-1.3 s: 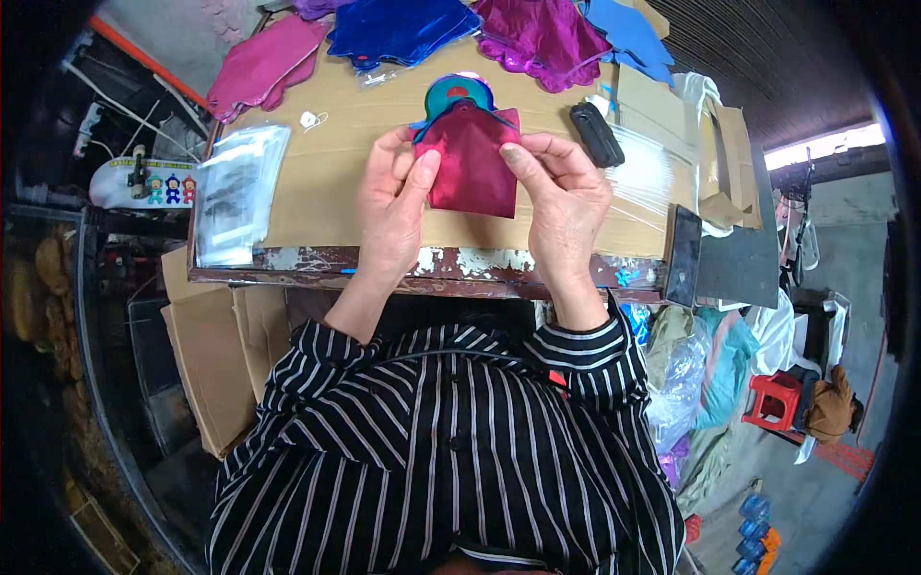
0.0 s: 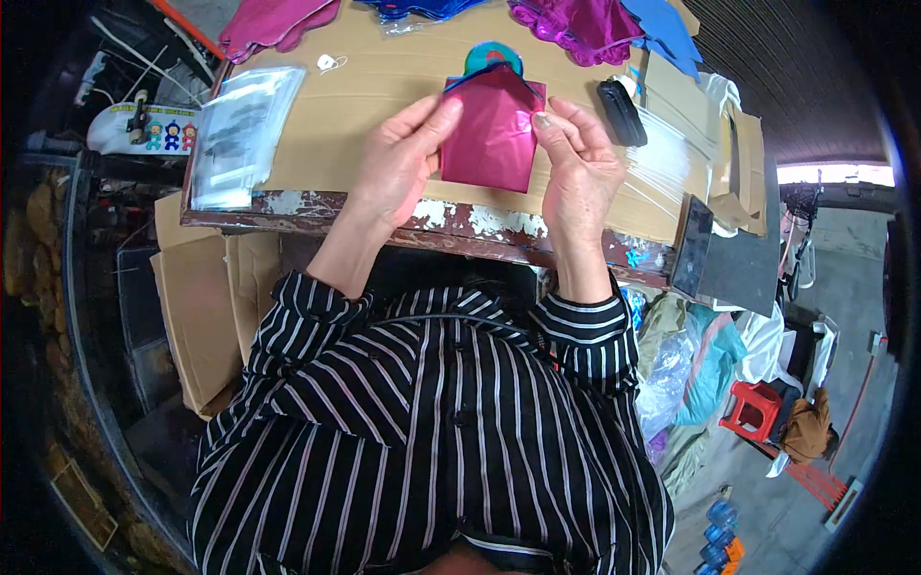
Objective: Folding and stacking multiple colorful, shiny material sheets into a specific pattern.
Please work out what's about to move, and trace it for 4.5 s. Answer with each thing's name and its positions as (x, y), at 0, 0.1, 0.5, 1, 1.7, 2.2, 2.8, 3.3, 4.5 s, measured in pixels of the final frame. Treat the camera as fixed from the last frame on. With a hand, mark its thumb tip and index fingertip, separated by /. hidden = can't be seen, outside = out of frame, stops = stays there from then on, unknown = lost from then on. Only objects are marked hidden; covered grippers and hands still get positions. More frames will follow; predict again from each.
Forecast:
stack of shiny pink and multicolored foil sheets: (491, 126) (485, 128) (472, 140) (474, 151) (483, 161) (492, 163) (487, 154) (515, 137) (503, 180)
left hand: (450, 108)/(463, 95) (485, 131)/(488, 112) (480, 158)/(481, 130) (484, 175)/(492, 144) (490, 196)/(500, 159) (504, 188)/(504, 159) (507, 172)/(501, 148) (481, 116)/(478, 102) (469, 146)/(475, 140)
right hand: (540, 122)/(554, 101) (535, 122)/(547, 101) (533, 137)/(518, 123) (520, 149)/(509, 143) (511, 153)/(528, 165) (521, 143)/(540, 164) (534, 147)/(528, 144) (563, 142)/(558, 132) (546, 157)/(544, 154)

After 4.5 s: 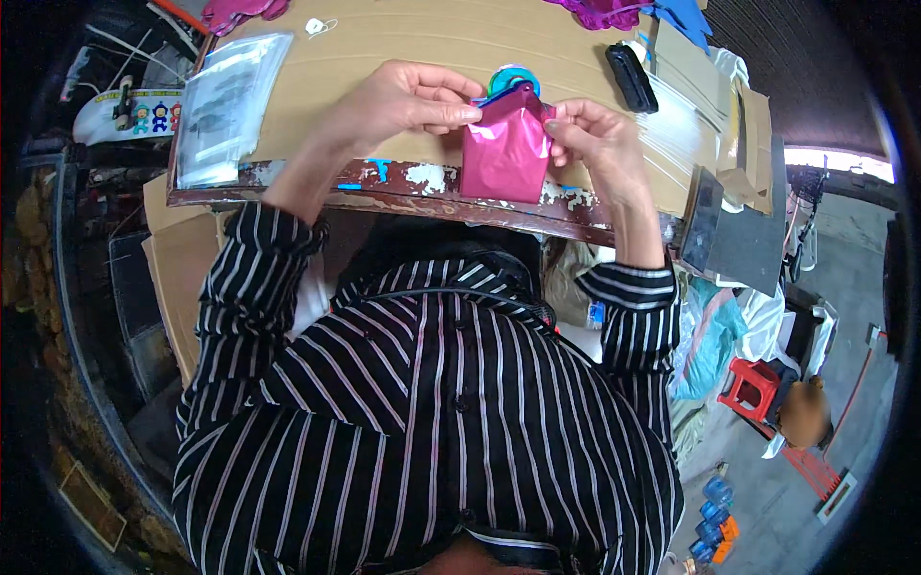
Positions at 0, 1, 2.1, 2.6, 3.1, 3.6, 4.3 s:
stack of shiny pink and multicolored foil sheets: (507, 145) (495, 140) (490, 139) (491, 139) (486, 138) (541, 104) (534, 131)
left hand: (470, 110)/(476, 103) (458, 108)/(463, 98) (429, 142)/(435, 125) (451, 121)/(448, 106) (475, 129)/(459, 111) (523, 138)/(533, 122) (585, 86)/(574, 91)
right hand: (552, 122)/(549, 119) (534, 121)/(536, 110) (526, 145)/(515, 101) (508, 175)/(490, 129) (509, 165)/(494, 126) (545, 110)/(523, 115) (570, 126)/(558, 137)

